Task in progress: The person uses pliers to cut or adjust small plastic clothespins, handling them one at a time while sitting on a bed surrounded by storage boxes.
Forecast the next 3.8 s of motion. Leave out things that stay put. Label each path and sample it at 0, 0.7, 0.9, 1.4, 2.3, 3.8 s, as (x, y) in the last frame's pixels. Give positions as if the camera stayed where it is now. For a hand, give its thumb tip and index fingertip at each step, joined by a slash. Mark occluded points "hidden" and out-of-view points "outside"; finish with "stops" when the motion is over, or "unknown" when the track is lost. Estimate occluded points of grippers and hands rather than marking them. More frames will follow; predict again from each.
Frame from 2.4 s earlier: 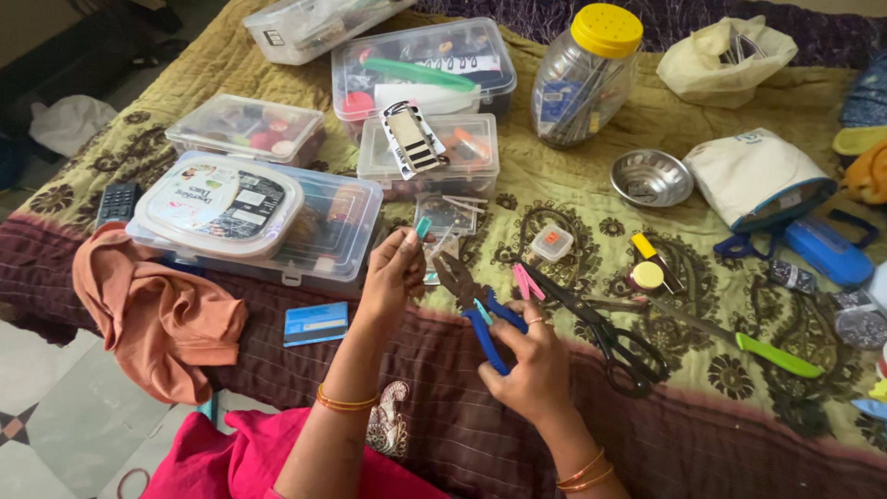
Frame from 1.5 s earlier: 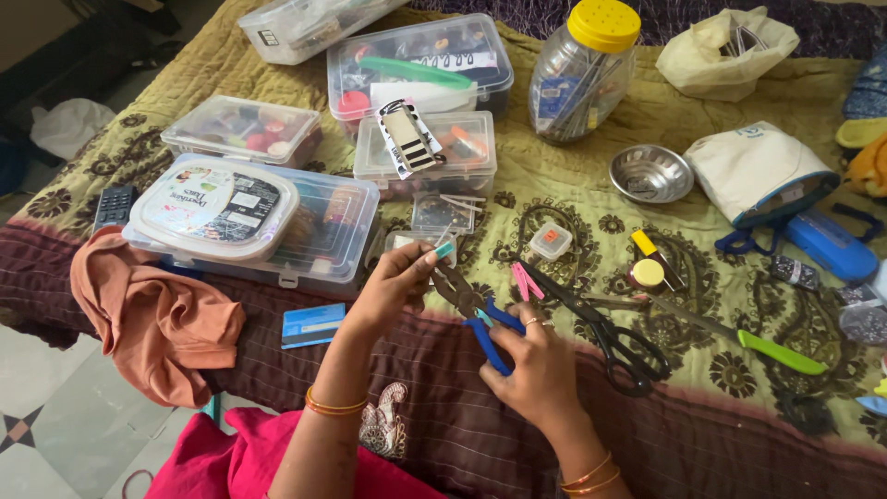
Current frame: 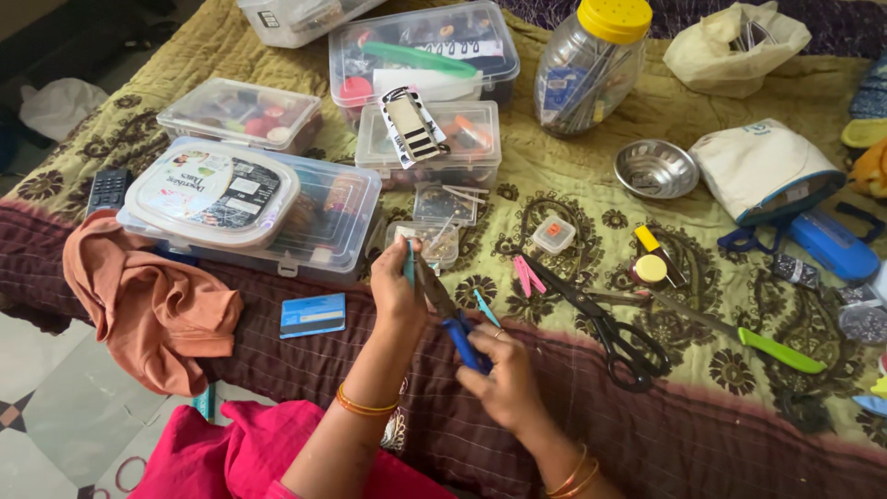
blue-handled pliers: (452, 320) (475, 311) (474, 308) (452, 315) (461, 318) (452, 320)
left hand: (400, 236)/(417, 247) (377, 228)/(401, 251) (386, 225)/(406, 240) (404, 230)/(420, 240) (429, 244)/(442, 253) (420, 236)/(435, 251)
right hand: (463, 368)/(464, 355) (473, 361)/(472, 349) (481, 372)/(476, 336) (466, 378)/(468, 341) (474, 370)/(476, 338) (469, 373)/(464, 352)

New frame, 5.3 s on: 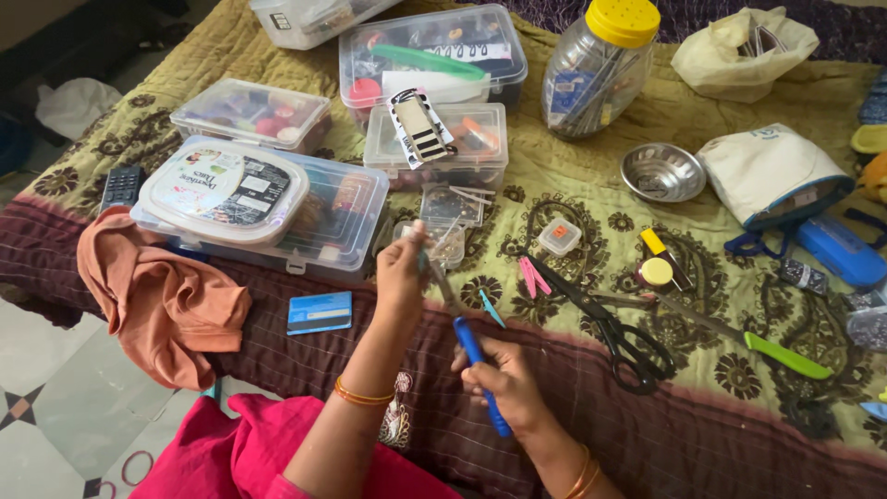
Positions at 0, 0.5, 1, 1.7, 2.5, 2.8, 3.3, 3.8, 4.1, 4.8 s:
blue-handled pliers: (462, 327) (465, 314) (466, 318) (472, 314) (474, 310) (473, 315) (471, 320) (471, 319) (464, 318) (471, 310)
left hand: (421, 229)/(431, 250) (417, 235)/(417, 243) (439, 244)/(438, 246) (437, 256)/(442, 229) (435, 257)/(435, 224) (439, 267)/(445, 231) (441, 274)/(446, 242) (442, 244)/(446, 265) (431, 236)/(447, 258) (400, 221)/(418, 229)
right hand: (466, 373)/(460, 370) (466, 379)/(477, 339) (473, 372)/(480, 339) (479, 364)/(489, 332) (484, 379)/(488, 331) (486, 383)/(487, 338) (484, 371)/(489, 339) (479, 369)/(487, 340) (475, 366)/(477, 355) (471, 383)/(475, 350)

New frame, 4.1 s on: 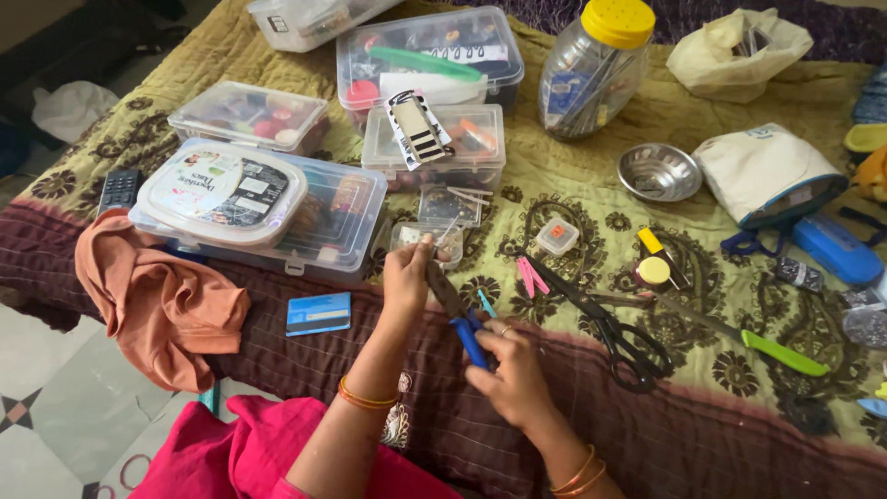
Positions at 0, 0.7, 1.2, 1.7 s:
blue-handled pliers: (460, 319) (467, 312) (520, 286) (492, 306)
teal plastic clothespin: (411, 271) (403, 264) (444, 270) (432, 265)
left hand: (427, 238)/(442, 260) (396, 223)/(414, 231) (445, 260)/(454, 249) (428, 254)/(433, 247)
right hand: (471, 367)/(473, 356) (467, 384)/(471, 351) (529, 358)/(509, 300) (515, 375)/(508, 324)

